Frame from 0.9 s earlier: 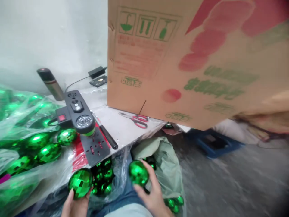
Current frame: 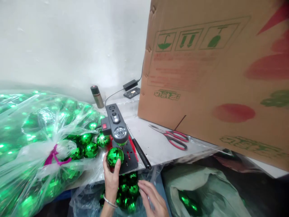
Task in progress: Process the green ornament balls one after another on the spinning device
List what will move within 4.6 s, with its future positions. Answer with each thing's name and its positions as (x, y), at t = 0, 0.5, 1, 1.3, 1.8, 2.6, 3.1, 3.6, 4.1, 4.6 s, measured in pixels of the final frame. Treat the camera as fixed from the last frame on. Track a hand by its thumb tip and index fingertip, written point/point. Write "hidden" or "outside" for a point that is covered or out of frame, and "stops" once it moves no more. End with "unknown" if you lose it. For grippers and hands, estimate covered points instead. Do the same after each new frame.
green faceted ornament ball: (115, 157) (123, 155) (126, 154) (127, 154) (128, 155) (129, 155) (129, 155) (128, 155) (129, 154) hidden
black lever handle of the spinning device: (141, 154) (141, 154) (143, 154) (124, 151) (109, 147) (110, 148) (113, 151) (116, 152) (114, 158) (113, 156)
left hand: (116, 158)/(108, 152) (127, 158)/(115, 149) (130, 157)/(120, 146) (131, 158)/(121, 146) (133, 160)/(123, 147) (134, 161)/(123, 147) (134, 160)/(123, 147) (133, 160)/(123, 147) (133, 158)/(123, 145) (115, 177)/(110, 164)

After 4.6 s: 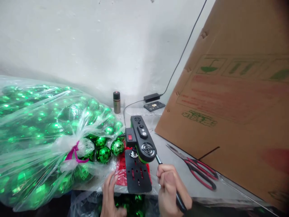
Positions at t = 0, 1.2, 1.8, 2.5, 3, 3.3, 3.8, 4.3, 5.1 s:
green faceted ornament ball: (117, 148) (123, 163) (139, 170) (138, 171) (138, 171) (138, 170) (140, 169) (141, 168) hidden
black lever handle of the spinning device: (173, 188) (178, 184) (178, 185) (174, 192) (172, 191) (171, 190) (170, 186) (171, 186) (172, 187)
left hand: (123, 192)/(118, 176) (119, 161)/(116, 157) (141, 178)/(130, 161) (141, 178)/(131, 161) (142, 178)/(131, 161) (142, 177)/(132, 160) (144, 177)/(133, 159) (145, 176)/(134, 158) (117, 181)/(112, 165)
right hand: (167, 171)/(160, 191) (170, 162)/(161, 182) (168, 165)/(162, 183) (164, 178)/(156, 190) (165, 177)/(155, 187) (165, 175)/(157, 189) (168, 172)/(160, 189) unknown

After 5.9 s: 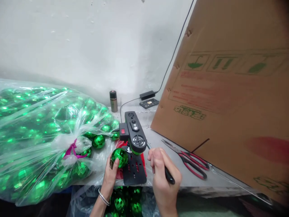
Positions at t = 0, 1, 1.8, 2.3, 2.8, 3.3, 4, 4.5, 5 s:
green faceted ornament ball: (119, 159) (135, 166) (136, 166) (136, 166) (136, 166) (137, 166) hidden hidden hidden
green faceted ornament ball: (98, 142) (98, 142) (98, 142) (98, 142) (98, 142) (98, 142) (98, 142) (107, 148) (119, 161)
black lever handle of the spinning device: (162, 166) (162, 177) (163, 180) (162, 179) (162, 178) (155, 176) (160, 172) (162, 176) (164, 169)
left hand: (118, 157)/(116, 152) (139, 173)/(129, 157) (139, 174)/(130, 157) (139, 173)/(130, 157) (139, 173)/(131, 156) (142, 173)/(132, 156) (108, 175)/(106, 162) (109, 151)/(103, 141) (119, 159)/(116, 155)
right hand: (157, 148)/(150, 169) (156, 163)/(147, 177) (157, 167)/(148, 180) (157, 164)/(149, 177) (159, 163)/(149, 180) (155, 171)/(146, 183) (155, 160)/(150, 177) (155, 162)/(151, 180) (156, 151)/(148, 169)

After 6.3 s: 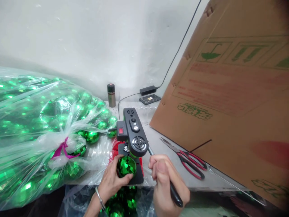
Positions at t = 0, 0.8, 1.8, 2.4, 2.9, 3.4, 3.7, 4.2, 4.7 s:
green faceted ornament ball: (127, 167) (129, 162) (132, 164) (133, 163) (133, 162) (134, 162) (133, 164) hidden hidden
green faceted ornament ball: (92, 136) (92, 136) (92, 136) (92, 136) (92, 136) (92, 136) (92, 136) (90, 136) (110, 150)
black lever handle of the spinning device: (167, 181) (167, 181) (163, 185) (163, 186) (160, 179) (155, 177) (167, 172) (162, 176) (166, 177)
left hand: (128, 173)/(123, 157) (130, 168)/(125, 152) (135, 171)/(127, 153) (135, 170)/(128, 153) (138, 171)/(129, 152) (138, 172)/(130, 152) (138, 177)/(129, 154) (100, 140)/(96, 132) (107, 146)/(107, 142)
right hand: (159, 160)/(149, 179) (158, 161)/(149, 178) (158, 171)/(147, 185) (156, 170)/(147, 183) (155, 167)/(149, 185) (155, 170)/(148, 184) (158, 157)/(160, 179) (154, 162)/(152, 181) (160, 155)/(152, 179)

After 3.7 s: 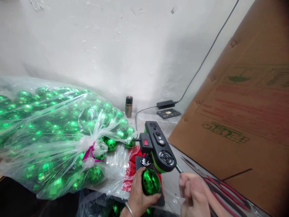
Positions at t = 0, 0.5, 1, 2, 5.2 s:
green faceted ornament ball: (111, 145) (109, 143) (129, 160) (150, 182) hidden
black lever handle of the spinning device: (200, 197) (192, 201) (202, 200) (199, 209) (193, 209)
left hand: (156, 198)/(145, 169) (117, 148)/(113, 140) (126, 156)/(124, 151) (152, 190)/(142, 169) unknown
right hand: (187, 177)/(190, 204) (183, 182)/(180, 205) (193, 174)/(184, 199) (188, 186)/(178, 203) (185, 189)/(176, 208)

